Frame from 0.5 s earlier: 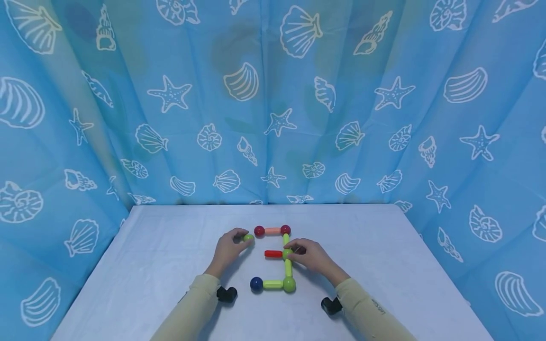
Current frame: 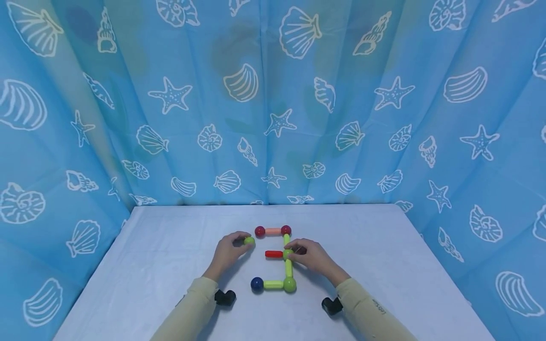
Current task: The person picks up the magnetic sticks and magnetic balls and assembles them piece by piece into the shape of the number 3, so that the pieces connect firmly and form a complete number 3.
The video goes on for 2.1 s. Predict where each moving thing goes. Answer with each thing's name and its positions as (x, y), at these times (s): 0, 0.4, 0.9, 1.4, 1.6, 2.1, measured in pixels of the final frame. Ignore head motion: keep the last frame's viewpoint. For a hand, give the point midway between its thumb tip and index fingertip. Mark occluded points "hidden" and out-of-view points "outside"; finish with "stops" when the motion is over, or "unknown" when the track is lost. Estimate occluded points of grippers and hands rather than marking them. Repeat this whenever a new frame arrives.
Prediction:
green magnetic ball: (249, 242) (250, 248) (253, 251) (258, 254) stops
left hand: (257, 237) (257, 242) (260, 247) stops

